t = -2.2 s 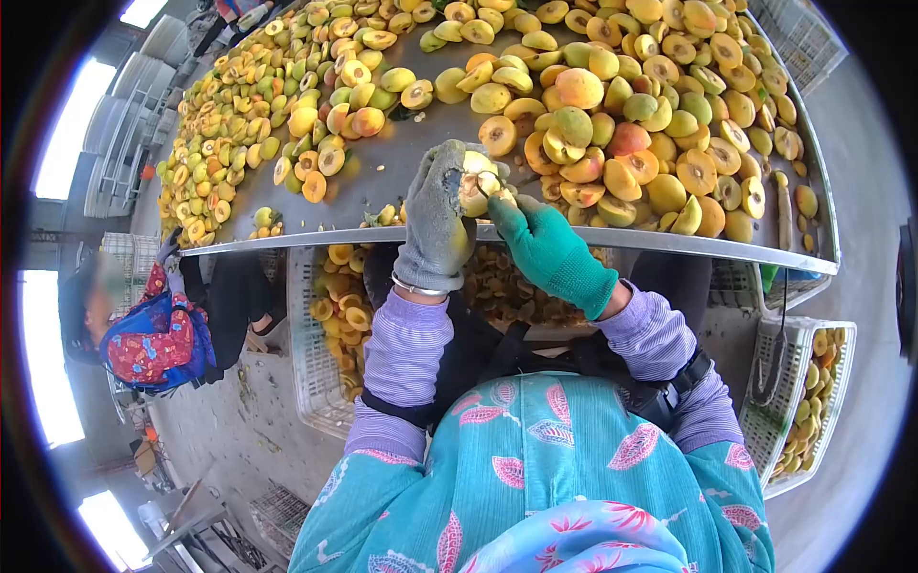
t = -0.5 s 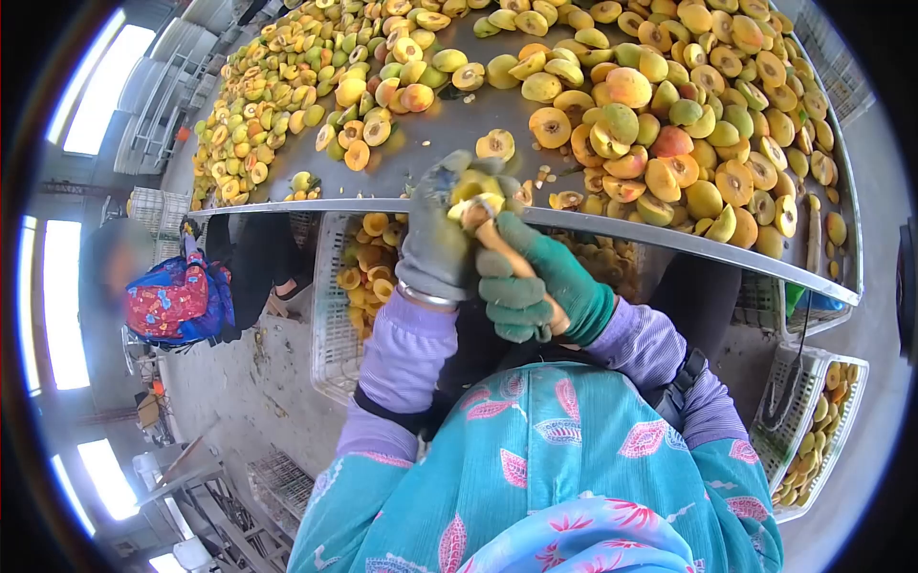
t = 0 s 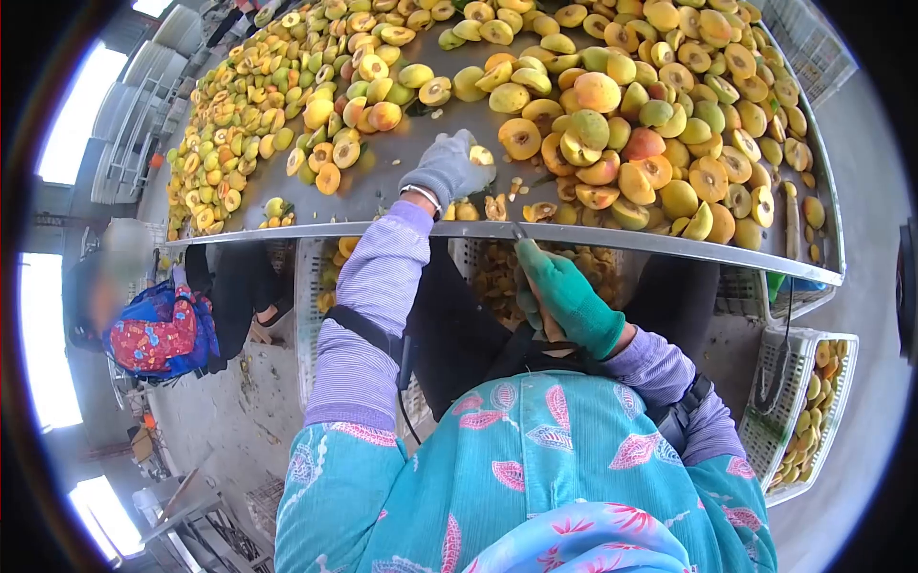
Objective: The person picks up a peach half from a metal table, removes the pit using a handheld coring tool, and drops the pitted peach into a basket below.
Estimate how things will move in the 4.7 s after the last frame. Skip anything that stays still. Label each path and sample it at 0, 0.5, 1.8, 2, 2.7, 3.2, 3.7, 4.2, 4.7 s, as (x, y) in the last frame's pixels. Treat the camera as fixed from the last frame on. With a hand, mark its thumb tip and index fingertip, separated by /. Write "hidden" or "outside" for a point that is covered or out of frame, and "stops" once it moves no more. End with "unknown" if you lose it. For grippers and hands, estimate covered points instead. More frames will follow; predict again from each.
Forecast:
wooden-handled coring tool: (539, 289) (518, 218) (533, 280) (550, 295) (535, 206) (536, 238) (538, 274) (500, 281) (551, 296)
yellow peach half: (480, 156) (500, 201) (454, 227) hidden hidden hidden hidden hidden hidden
yellow peach half: (519, 138) (519, 138) (519, 138) (519, 138) (530, 182) (536, 200) (548, 205) (486, 214) hidden
left hand: (491, 170)/(466, 139) (504, 181)/(515, 178) (433, 210)/(461, 213) (366, 227)/(356, 230) (531, 176)/(536, 169) (525, 167)/(540, 184) (552, 177)/(562, 198) (467, 175)/(506, 195) (460, 167)/(436, 158)
right hand: (523, 242)/(517, 280) (510, 224)/(507, 230) (530, 232)/(532, 281) (544, 253)/(538, 290) (535, 205)/(539, 217) (529, 221)/(512, 257) (532, 216)/(513, 265) (493, 226)/(495, 280) (544, 255)/(532, 293)

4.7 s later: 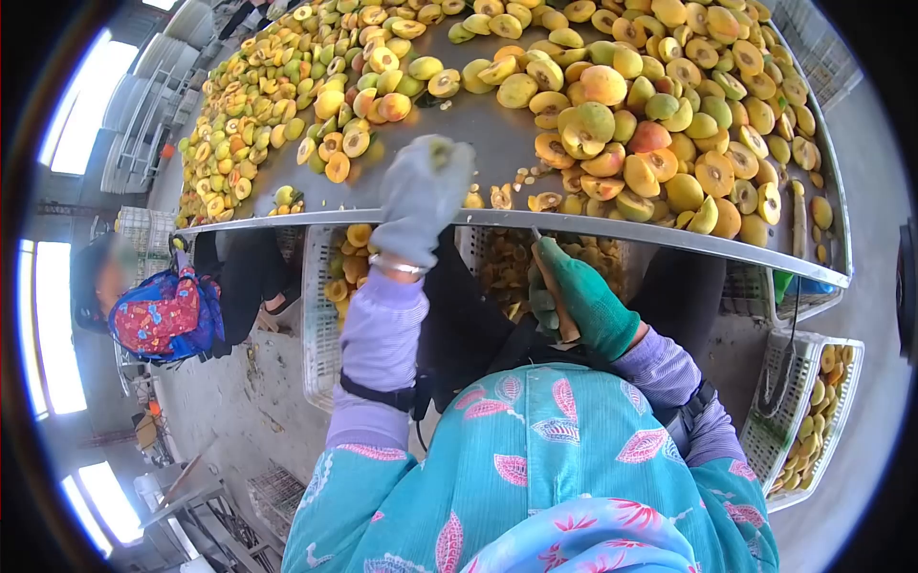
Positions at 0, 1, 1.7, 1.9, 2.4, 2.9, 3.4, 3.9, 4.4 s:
wooden-handled coring tool: (552, 284) (530, 209) (538, 235) (540, 244) (528, 211) (539, 204) (544, 254) (530, 253) (545, 299)
orange peach half: (552, 149) (523, 187) (547, 191) (526, 178) (529, 181) (542, 174) (564, 180) (505, 184) hidden
left hand: (465, 154)/(442, 146) (496, 145)/(530, 164) (545, 150)/(557, 175) (507, 151)/(538, 153) (515, 135)/(544, 155) (521, 130)/(554, 148) (565, 135)/(582, 167) (504, 147)/(533, 174) (379, 224)/(370, 226)
right hand: (546, 242)/(533, 280) (523, 213)/(524, 219) (541, 204)/(511, 235) (539, 194)/(510, 225) (518, 210)/(510, 209) (531, 202)/(527, 202) (547, 196)/(518, 229) (525, 199)/(517, 248) (532, 255)/(524, 294)

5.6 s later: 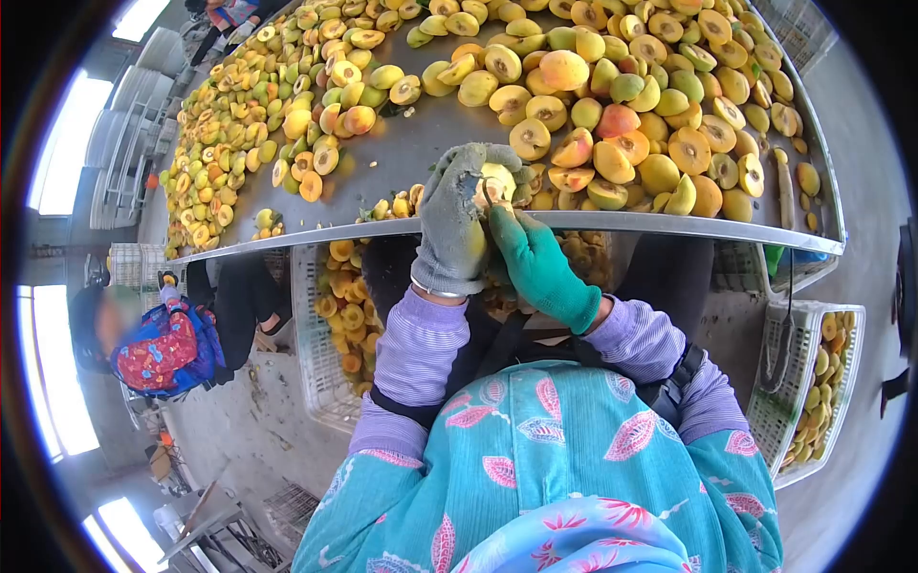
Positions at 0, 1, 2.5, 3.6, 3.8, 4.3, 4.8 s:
wooden-handled coring tool: (498, 211) (515, 254) (496, 204) (501, 263) (504, 256) (509, 238) (514, 246)
pale yellow peach half: (529, 139) (529, 139) (484, 177) (496, 174) (501, 170) (512, 159) hidden
left hand: (490, 165)/(508, 165) (518, 151)/(537, 181) (455, 145)/(482, 145) (490, 133)/(493, 148) (514, 116)/(516, 137) (513, 119)/(522, 133) (532, 139)/(529, 159)
right hand: (497, 216)/(487, 226) (515, 198)/(498, 244) (489, 208)/(485, 210) (492, 189)/(472, 230) (502, 172)/(481, 210) (508, 162)/(481, 208) (510, 167)/(480, 205)

